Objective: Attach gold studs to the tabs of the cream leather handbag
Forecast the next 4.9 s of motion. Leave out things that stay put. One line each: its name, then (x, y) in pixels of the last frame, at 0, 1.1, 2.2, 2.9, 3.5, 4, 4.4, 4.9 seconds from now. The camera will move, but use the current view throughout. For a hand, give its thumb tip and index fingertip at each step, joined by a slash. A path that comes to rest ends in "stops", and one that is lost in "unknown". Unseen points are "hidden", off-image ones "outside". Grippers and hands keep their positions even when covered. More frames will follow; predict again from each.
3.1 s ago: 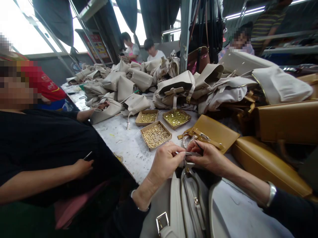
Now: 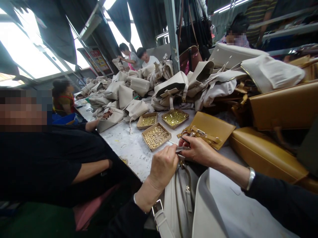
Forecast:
cream leather handbag: (186, 198) (188, 199) (187, 196) (186, 196) (183, 196) (186, 193) (184, 191) (185, 189)
right hand: (183, 152)/(181, 149) (184, 153)/(182, 149) (180, 153)/(180, 150) (181, 152)/(180, 149) (180, 150)/(180, 147) (177, 152)/(179, 148) stops

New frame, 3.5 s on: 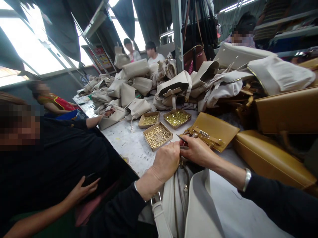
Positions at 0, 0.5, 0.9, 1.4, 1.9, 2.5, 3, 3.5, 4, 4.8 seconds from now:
cream leather handbag: (184, 197) (187, 194) (185, 192) (186, 191) (185, 188) (183, 191) (182, 191) (185, 190) (186, 189) (187, 197)
left hand: (175, 150)/(179, 147) (176, 153)/(179, 148) (176, 153)/(180, 148) (177, 150)/(179, 147) (176, 150)/(178, 147) (173, 155)/(179, 147) (173, 152)/(177, 148) (173, 152)/(179, 148) (173, 152)/(178, 148) (179, 154)/(180, 155)

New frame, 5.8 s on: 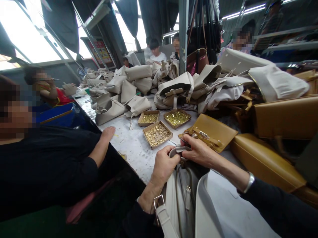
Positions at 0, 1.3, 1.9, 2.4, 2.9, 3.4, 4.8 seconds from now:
cream leather handbag: (187, 197) (189, 196) (189, 195) (178, 186) (171, 191) (166, 182) (154, 207)
thin metal awl: (185, 140) (195, 138) hidden hidden (135, 138) (140, 145) (140, 146)
left hand: (179, 155)/(181, 152) (179, 153)/(180, 153) (175, 161)/(176, 157) (162, 168)/(162, 166) (154, 180)/(156, 180) (147, 180)/(151, 179) (136, 180)/(134, 176)
right hand: (185, 153)/(185, 148) (180, 147)/(184, 146) (179, 162)/(182, 163) (171, 135)/(170, 138) (130, 145)/(132, 148) (137, 142)/(142, 137) (163, 134)/(162, 135)

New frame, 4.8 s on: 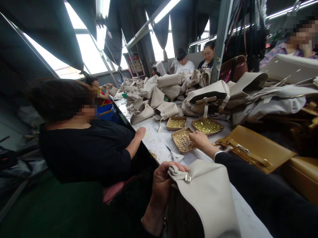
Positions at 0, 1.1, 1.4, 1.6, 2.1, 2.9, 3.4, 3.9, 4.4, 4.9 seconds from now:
cream leather handbag: (201, 205) (250, 231) outside outside outside outside outside outside outside outside
small gold stud: hidden (236, 177) hidden hidden hidden (247, 190) hidden hidden hidden hidden
left hand: (181, 175)/(177, 172) (223, 185)/(231, 180) (235, 199)/(243, 195) (239, 204)/(245, 202) (243, 206)/(256, 205) (238, 203)/(254, 202) (247, 206)/(261, 204) (245, 206)/(261, 208) (242, 198)/(264, 206) (244, 192)/(264, 192)
right hand: (192, 139)/(191, 140) (239, 179)/(236, 179) (250, 188)/(245, 192) (252, 192)/(252, 193) (256, 193)/(254, 192) (257, 191)/(250, 192) (260, 194)/(258, 201) (260, 201)/(254, 205) (255, 198)/(255, 203) (261, 191)/(256, 195)

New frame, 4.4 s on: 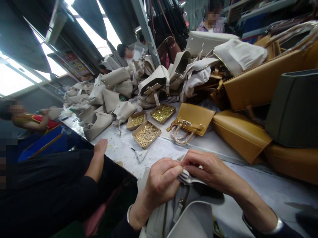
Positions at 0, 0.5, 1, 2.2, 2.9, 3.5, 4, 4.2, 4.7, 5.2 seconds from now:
cream leather handbag: (185, 210) (186, 201) (186, 200) (186, 200) (186, 201) (189, 200) stops
left hand: (177, 173)/(186, 172) (180, 165)/(189, 160) (184, 164)/(190, 160) (180, 168)/(190, 164) (180, 167)/(187, 162) (181, 165)/(182, 156) (181, 165)/(185, 159) (180, 164)/(184, 160) (183, 166)/(187, 163) (182, 166)/(188, 162)
right hand: (183, 168)/(185, 171) (187, 160)/(186, 164) (185, 159)/(187, 164) (186, 162)/(189, 164) (185, 162)/(184, 163) (187, 160)/(181, 161) (186, 159)/(188, 164) (183, 158)/(187, 164) (187, 161)/(187, 164) (190, 163)/(185, 163)

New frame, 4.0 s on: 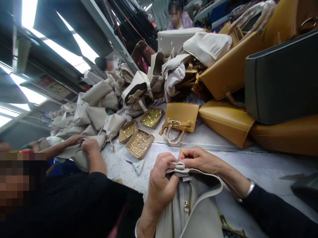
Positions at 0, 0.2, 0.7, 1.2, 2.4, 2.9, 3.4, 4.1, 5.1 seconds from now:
left hand: (176, 170)/(177, 163) (175, 169)/(177, 164) (177, 170)/(180, 167) (177, 170)/(181, 166) (178, 171)/(183, 166) (171, 175)/(180, 167) (171, 177)/(177, 176) (169, 178)/(180, 178) (173, 176)/(182, 172)
right hand: (178, 163)/(182, 167) (175, 163)/(181, 167) (179, 165)/(182, 167) (182, 166)/(179, 167) (179, 166)/(180, 168) (175, 165)/(182, 169) (177, 167)/(175, 170) (180, 171)/(176, 172) (181, 169)/(179, 171)

